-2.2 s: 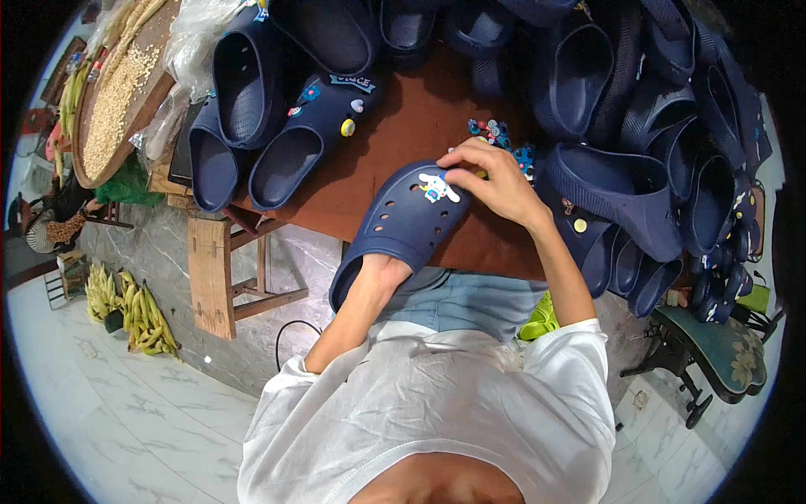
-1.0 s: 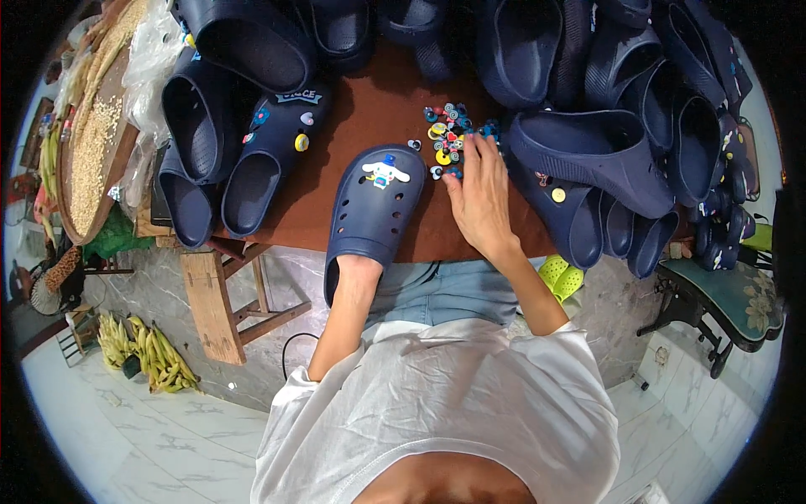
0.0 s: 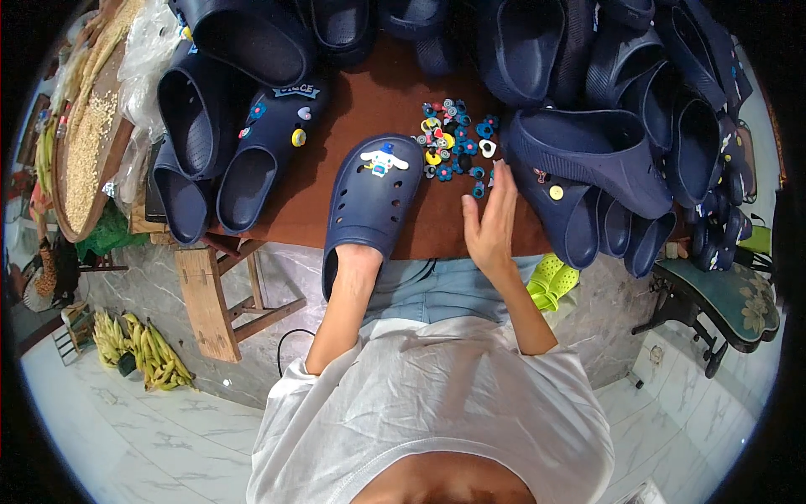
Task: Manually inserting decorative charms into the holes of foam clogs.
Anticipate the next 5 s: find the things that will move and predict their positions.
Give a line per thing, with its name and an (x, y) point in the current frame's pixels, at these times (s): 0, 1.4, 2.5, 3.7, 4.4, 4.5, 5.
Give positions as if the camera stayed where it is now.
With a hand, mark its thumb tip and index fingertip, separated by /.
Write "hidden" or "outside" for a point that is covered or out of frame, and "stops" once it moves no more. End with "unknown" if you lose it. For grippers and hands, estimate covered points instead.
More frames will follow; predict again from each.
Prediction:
white cartoon dog charm: (383, 160) (383, 152) (388, 145) (390, 147) (384, 144) (379, 142) (377, 144)
left hand: (383, 185)/(389, 159) (348, 184)/(363, 162) (371, 213)/(378, 208) (380, 220)/(382, 203) (382, 224)/(385, 208) (381, 225)/(385, 208) (368, 227)/(374, 228)
right hand: (468, 195)/(494, 163) (414, 223)/(420, 179) (492, 153)/(485, 137) (413, 201)/(411, 194) (404, 202)/(407, 198) (408, 203)/(410, 195) (397, 213)/(408, 196)

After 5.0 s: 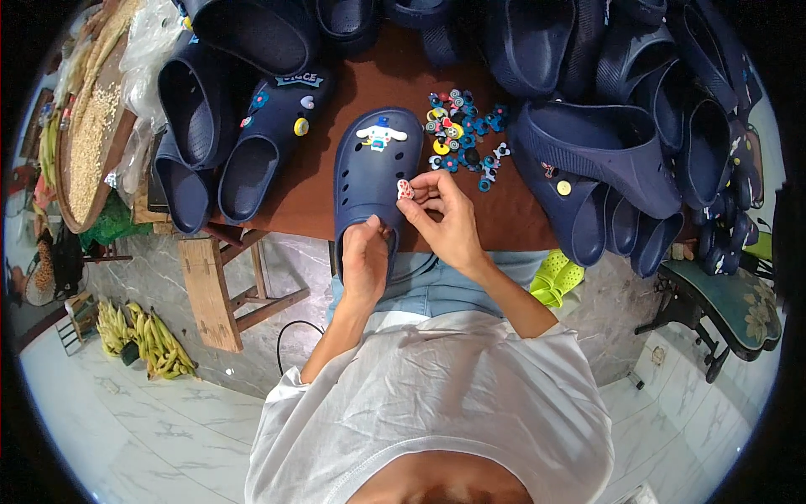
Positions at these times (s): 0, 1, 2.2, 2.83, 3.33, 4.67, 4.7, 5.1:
navy clog with white dog charm: (375, 184) (374, 186) (369, 198) (366, 219) (367, 230) (374, 208) stops
red and white patterned charm: (404, 190) (401, 191) (424, 210) hidden hidden (422, 228) (421, 227) (426, 221)
baseball charm: hidden hidden (435, 179) (406, 202) (410, 210) (371, 192) (370, 192) (381, 187)
blue and pink swirl charm: hidden hidden hidden hidden hidden (489, 184) (489, 182) (469, 189)
white cartoon dog charm: (380, 134) (378, 134) (422, 148) hidden hidden (422, 166) (421, 164) (430, 160)
left hand: (370, 219)/(376, 219) (367, 217)/(383, 204) (366, 208)/(375, 187) (397, 230)/(396, 211) (408, 240)/(405, 222) (344, 224)/(361, 199) (344, 225)/(362, 199) (361, 225)/(371, 199)
right hand: (400, 204)/(412, 187) (407, 204)/(408, 182) (441, 180)/(436, 168) (409, 196)/(416, 193) (411, 208)/(432, 192) (484, 191)/(492, 180) (485, 190)/(492, 179) (479, 192)/(478, 181)

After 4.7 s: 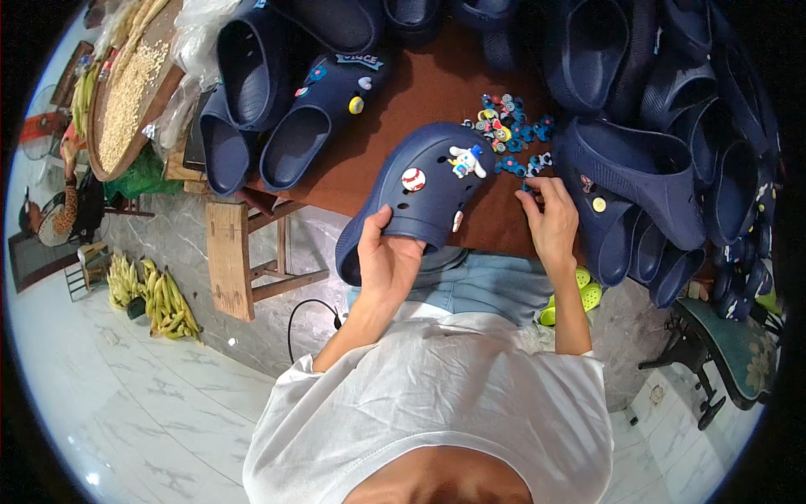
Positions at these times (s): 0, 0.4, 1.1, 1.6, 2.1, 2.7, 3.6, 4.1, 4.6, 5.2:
red and white patterned charm: (457, 220) (463, 215) hidden hidden (445, 212) (456, 224) (452, 218) (450, 226) (438, 227) (441, 222)
baseball charm: (413, 179) (425, 175) (445, 180) (433, 183) (410, 180) (414, 177) (406, 173) (400, 184) (388, 188) (392, 183)
blue and pink swirl charm: (526, 188) (508, 191) (430, 213) (423, 210) hidden hidden (391, 198) (386, 210) stops
white cartoon dog charm: (466, 160) (476, 157) (479, 155) (470, 156) (462, 159) (471, 165) (460, 157) (455, 164) (436, 165) (440, 160)
left hand: (384, 207)/(403, 185) (401, 209)/(412, 187) (427, 225)/(420, 205) (425, 218)/(413, 199) (398, 203)/(385, 184) (396, 190)/(402, 187) (426, 211)/(417, 186) (421, 221)/(411, 199) (408, 222)/(404, 200) unknown
right hand: (522, 195)/(530, 186) (517, 195)/(517, 184) (440, 210)/(443, 203) (444, 230)/(431, 204) (462, 231)/(453, 207) (496, 173)/(500, 146) (484, 182)/(495, 168) (474, 181)/(484, 172) (471, 201)/(474, 188) (528, 185)/(533, 167)

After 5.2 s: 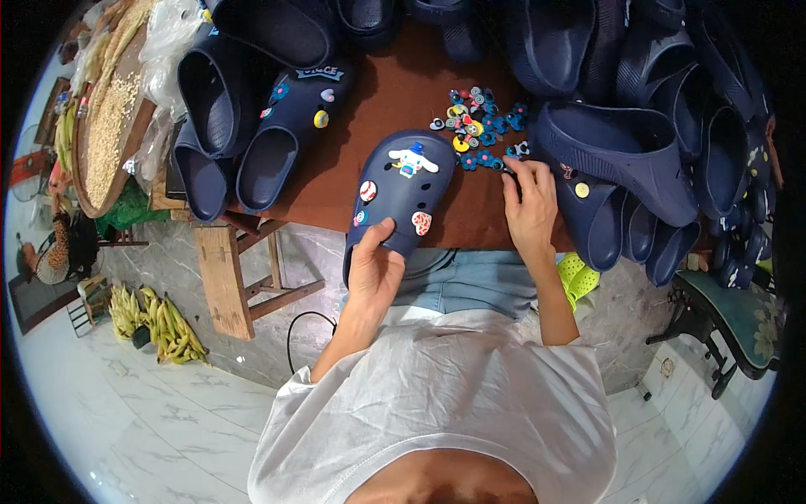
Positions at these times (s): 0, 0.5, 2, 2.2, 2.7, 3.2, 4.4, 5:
navy clog with white dog charm: (397, 204) (397, 202) (411, 206) (412, 207) (413, 206) (419, 198) (641, 65) (639, 61)
red and white patterned charm: (422, 225) (422, 221) (443, 227) (444, 228) (440, 228) (449, 224) (712, 126) (697, 112)
baseball charm: (368, 192) (370, 188) (389, 195) (391, 195) (386, 195) (390, 192) (694, 52) (680, 46)
blue and pink swirl charm: (359, 218) (361, 215) (381, 224) (382, 225) (378, 224) (381, 221) (672, 37) (659, 32)
small pink and blue charm: (506, 168) (491, 168) (447, 195) (446, 197) (442, 197) (449, 191) (729, 128) (714, 115)
white cartoon dog charm: (414, 163) (417, 158) (441, 163) (442, 165) (438, 166) (437, 162) (727, 105) (711, 96)
right hand: (508, 177)/(511, 159) (500, 176)/(503, 168) (453, 191)/(469, 146) (452, 194)/(467, 142) (449, 197)/(468, 145) (452, 196)/(475, 145) (597, 73)/(602, 61) (606, 108)/(608, 83)

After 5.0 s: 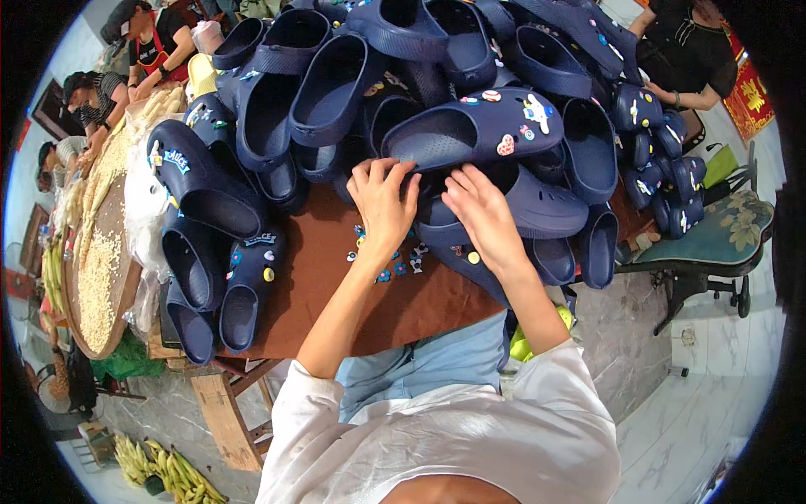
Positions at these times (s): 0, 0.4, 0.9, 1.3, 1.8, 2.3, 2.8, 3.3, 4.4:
navy clog with white dog charm: (476, 130) (470, 173) stops
plain navy foam clog: (516, 207) (516, 207) (501, 211) (437, 270) (343, 312) (330, 322) (335, 320) (332, 313) (337, 311)
baseball charm: (491, 96) (520, 181) stops
blue and pink swirl charm: (469, 100) (501, 182) stops
white cartoon dog charm: (538, 112) (535, 207) stops
left hand: (417, 180)/(411, 163) (458, 229)/(453, 204) (469, 253)/(457, 232) (385, 328)/(362, 313) (324, 381)/(305, 380) (330, 383)/(321, 381) (347, 350)/(334, 336) (348, 330)/(336, 317) (349, 345)/(341, 321)
right hand: (452, 189)/(453, 166) (540, 241)/(557, 224) (517, 267)/(530, 253) (482, 286)/(493, 260) (483, 276)/(498, 256) (456, 259)/(459, 248) (396, 296)/(387, 280) (388, 251)/(382, 232) (413, 236)/(400, 211)

